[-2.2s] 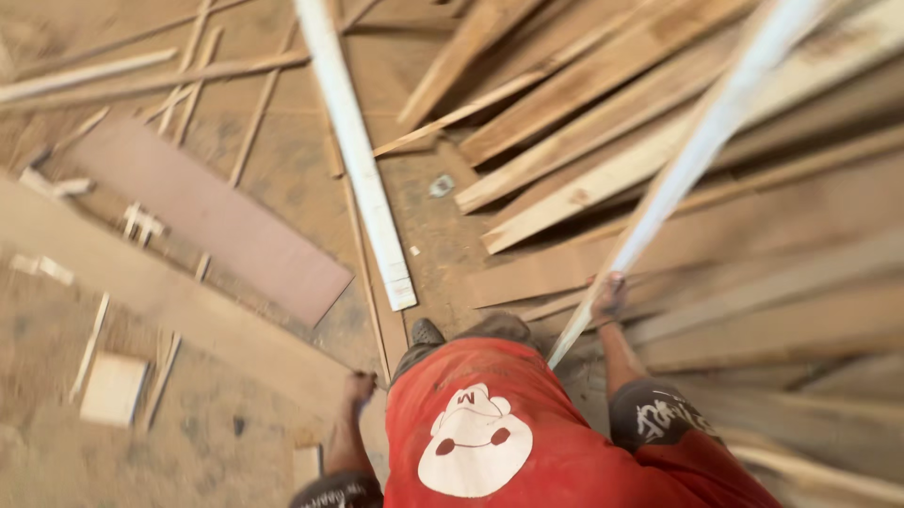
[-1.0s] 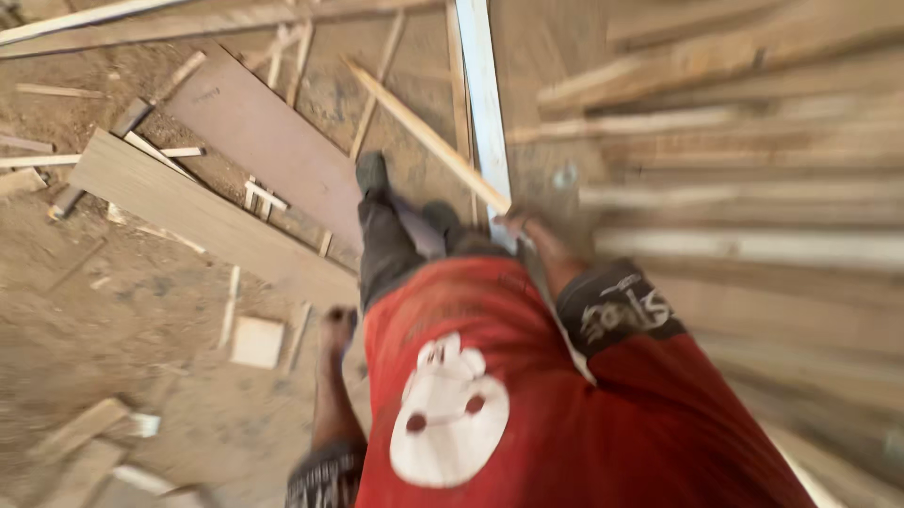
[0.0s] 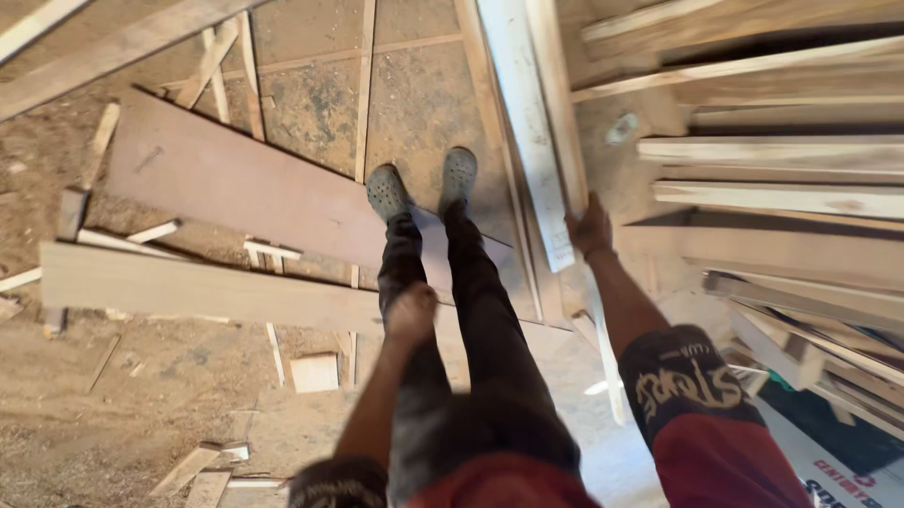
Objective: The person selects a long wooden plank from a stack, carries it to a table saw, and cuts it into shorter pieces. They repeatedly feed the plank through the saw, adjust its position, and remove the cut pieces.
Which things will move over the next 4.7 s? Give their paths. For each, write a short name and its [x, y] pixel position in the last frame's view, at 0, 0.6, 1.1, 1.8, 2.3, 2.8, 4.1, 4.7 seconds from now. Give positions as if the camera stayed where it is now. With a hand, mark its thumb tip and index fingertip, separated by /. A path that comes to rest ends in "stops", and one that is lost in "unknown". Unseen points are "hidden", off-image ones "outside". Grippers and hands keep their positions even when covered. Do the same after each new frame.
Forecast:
long pale wooden plank: [568, 155] [506, 31] [506, 31] [506, 31] [506, 31] [506, 31] hidden hidden
shorter yellow-brown wooden plank: [480, 71] [475, 56] [455, 65] [426, 118] [263, 292] outside outside outside
left hand: [437, 283]/[437, 282] [502, 251]/[501, 256] [494, 235]/[491, 240] [341, 372]/[347, 373] [248, 472]/[258, 465] outside outside outside
right hand: [558, 207]/[587, 181] [476, 122]/[501, 109] [462, 156]/[463, 157] [444, 190]/[452, 183] [299, 280]/[307, 296] outside outside unknown

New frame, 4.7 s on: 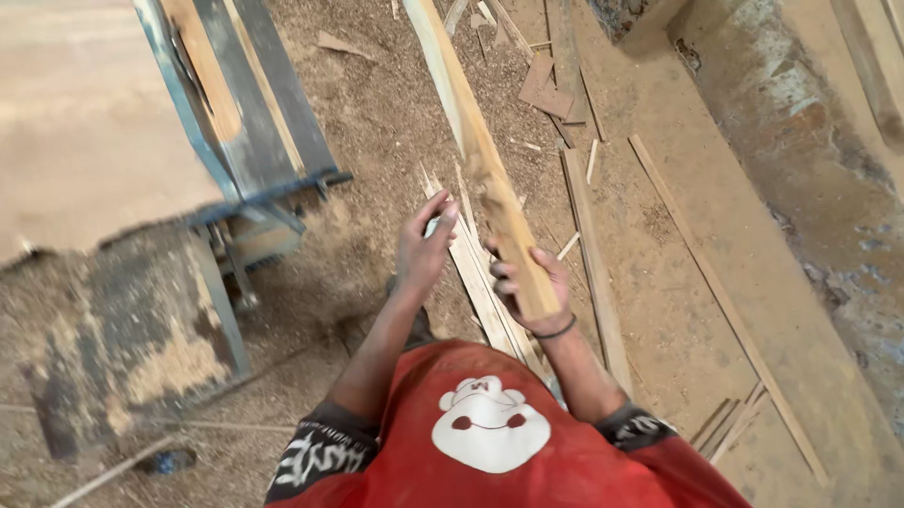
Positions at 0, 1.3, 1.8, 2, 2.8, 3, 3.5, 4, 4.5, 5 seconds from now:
shorter yellow-brown wooden plank: [473, 141] outside outside outside [263, 21] [256, 15] [262, 27] [267, 37] [253, 28] outside
thin wooden strip: [264, 85] [264, 85] [264, 85] [264, 85] [254, 64] outside outside hidden hidden hidden
small blue tape measure: hidden [330, 58] [290, 119] hidden hidden hidden [328, 162] [328, 165] [329, 99] [329, 33]
left hand: [455, 207]/[446, 188] [358, 44]/[340, 57] [305, 107]/[280, 106] [318, 117]/[286, 116] [320, 121]/[308, 130] [305, 114]/[303, 127] [307, 126]/[305, 137] [318, 132]/[302, 140] [313, 114]/[284, 127] [315, 30]/[308, 55]
right hand: [536, 253]/[496, 236] [364, 83]/[355, 63] [318, 73]/[312, 62] [270, 24]/[255, 10] outside outside outside outside outside outside

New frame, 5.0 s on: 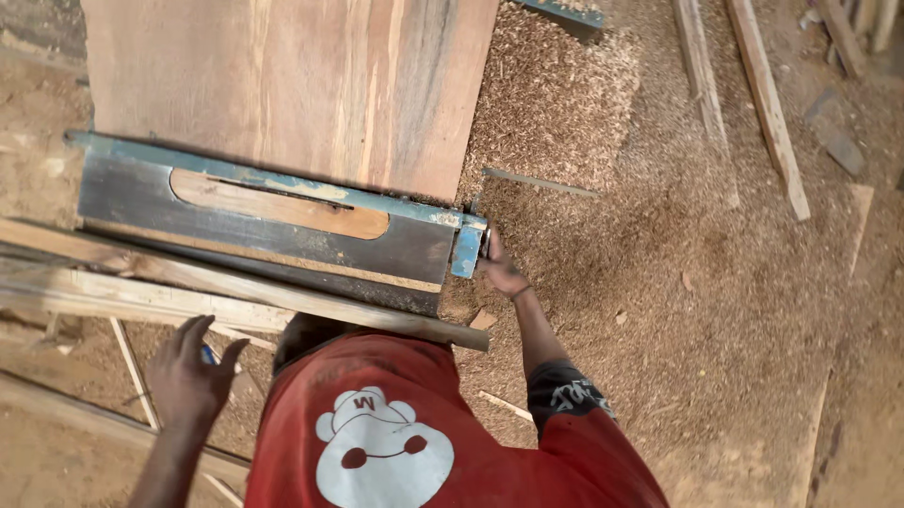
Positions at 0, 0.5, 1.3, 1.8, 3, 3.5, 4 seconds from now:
large plywood sheet: [282, 85] [282, 85] outside outside [167, 8] outside outside
small blue tape measure: [208, 354] [175, 323] [194, 288] hidden hidden hidden hidden
left hand: [243, 341]/[206, 318] [207, 304]/[182, 292] [228, 266]/[195, 247] [222, 145]/[214, 96] [256, 187]/[232, 116] [252, 183]/[236, 121] [249, 200]/[226, 132]
right hand: [470, 258]/[479, 218] [527, 214]/[535, 198] [380, 108]/[378, 77] [323, 120]/[320, 68] [337, 176]/[328, 148] [453, 115]/[464, 102] [460, 101]/[480, 45]

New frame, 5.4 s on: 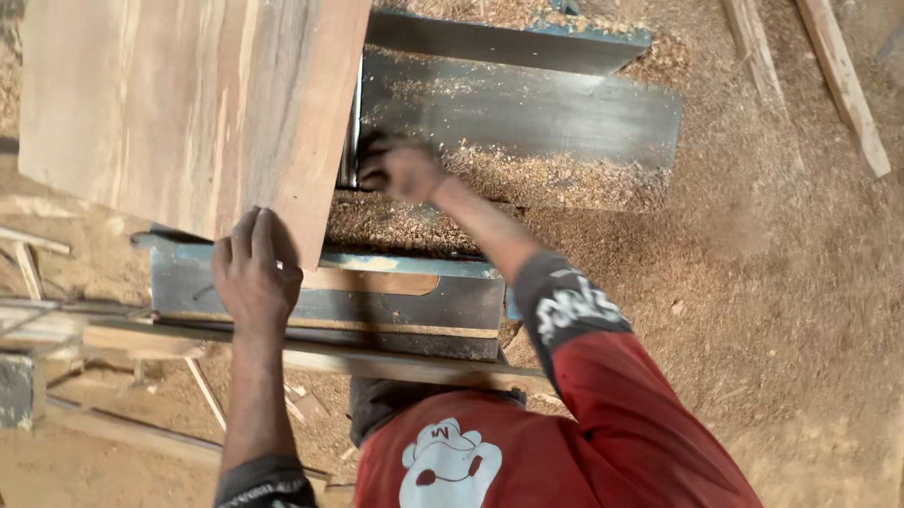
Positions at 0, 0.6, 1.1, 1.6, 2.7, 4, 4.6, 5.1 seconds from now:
large plywood sheet: [191, 106] [168, 135] [161, 145] [159, 109] [242, 56] [304, 160] [379, 198] [379, 198]
blue metal saw fence: [332, 261] [332, 261] [332, 261] [332, 261] [332, 261] [332, 261] [346, 241] [327, 245]
left hand: [269, 228]/[263, 212] [287, 259]/[273, 213] [307, 267]/[277, 212] [290, 262]/[270, 210] [266, 235]/[265, 231] [256, 302]/[236, 286] [254, 243]/[238, 215] [252, 247]/[228, 218]
right hand: [365, 186]/[362, 179] [685, 188]/[699, 189] [300, 205]/[307, 197] [567, 244]/[583, 229] [517, 154]/[526, 108] [505, 137]/[528, 150] [457, 261]/[469, 240] [496, 272]/[506, 246]

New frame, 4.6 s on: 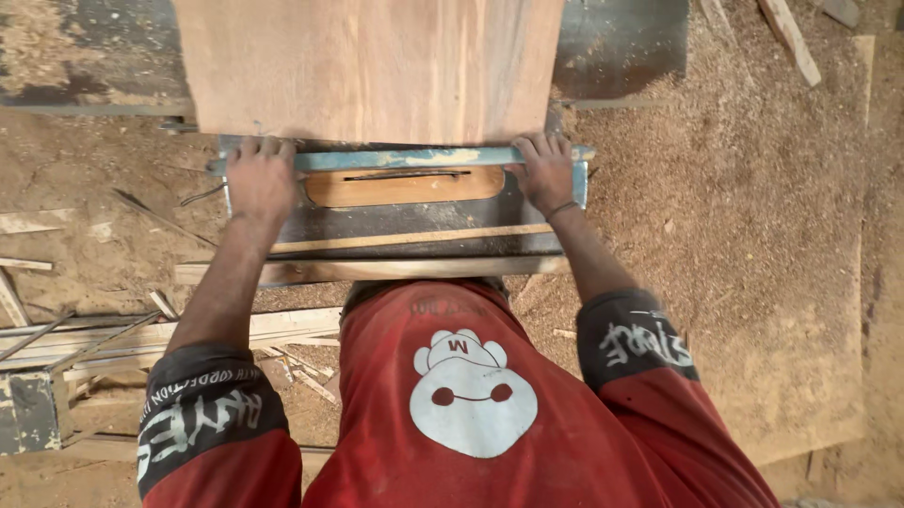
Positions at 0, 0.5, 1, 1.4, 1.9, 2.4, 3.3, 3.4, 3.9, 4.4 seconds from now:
blue metal saw fence: [400, 158] [382, 164] [391, 147] [410, 135] [410, 135] [406, 133] [392, 147] [391, 150] [395, 155] [400, 149]
small blue tape measure: hidden hidden hidden [404, 264] [471, 315] [499, 258] [497, 298] [501, 294] [496, 210] [513, 188]
left hand: [304, 179]/[287, 150] [300, 185]/[274, 157] [306, 167]/[282, 137] [426, 248]/[412, 235] [476, 292]/[458, 286] [513, 237]/[496, 229] [509, 277]/[496, 269] [513, 274]/[500, 268] [510, 194]/[467, 180] [522, 184]/[471, 159]
right hand: [502, 166]/[513, 141] [538, 172]/[546, 143] [541, 151]/[547, 126] [436, 200]/[432, 156] [527, 186]/[522, 159] [480, 148]/[463, 109] [473, 152]/[432, 126] [469, 148]/[424, 111] [490, 160]/[480, 140] [484, 152]/[481, 139]

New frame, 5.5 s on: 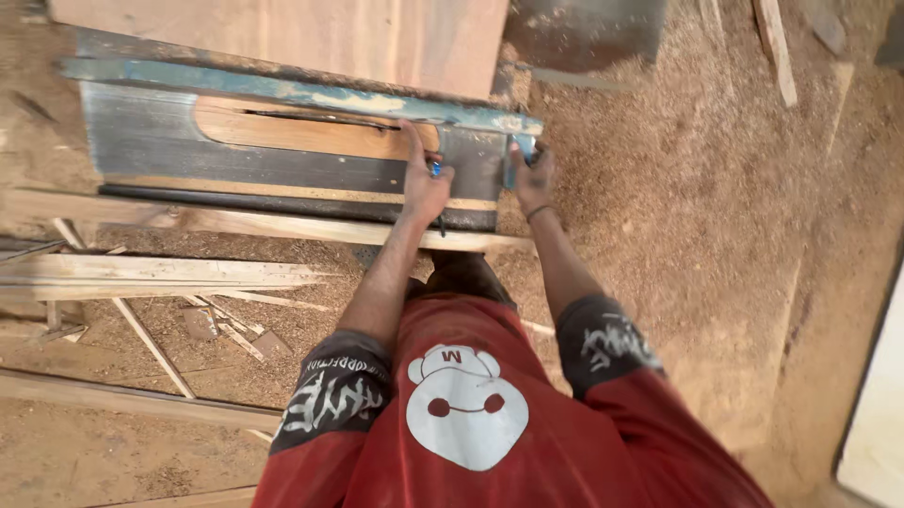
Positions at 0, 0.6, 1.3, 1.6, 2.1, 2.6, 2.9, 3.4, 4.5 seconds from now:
blue metal saw fence: [304, 95] [315, 81] [328, 93] [333, 102] [332, 107] [330, 102] [314, 76] [336, 66] [402, 77]
small blue tape measure: [436, 168] [433, 158] hidden hidden hidden hidden [408, 200] [396, 151] [377, 143]
left hand: [446, 171]/[402, 119] [442, 154]/[396, 102] [309, 89]/[304, 82] [311, 103]/[309, 90] [310, 113]/[307, 97] [327, 108]/[318, 68] [446, 217]/[393, 129] [406, 144]/[373, 136] [383, 142]/[379, 142]
right hand: [512, 141]/[535, 139] [516, 109]/[533, 117] [508, 124]/[520, 126] [512, 131]/[526, 137] [513, 133]/[527, 143] [516, 134]/[536, 132] [456, 172]/[457, 156] [419, 108]/[418, 103] [445, 104]/[436, 68]

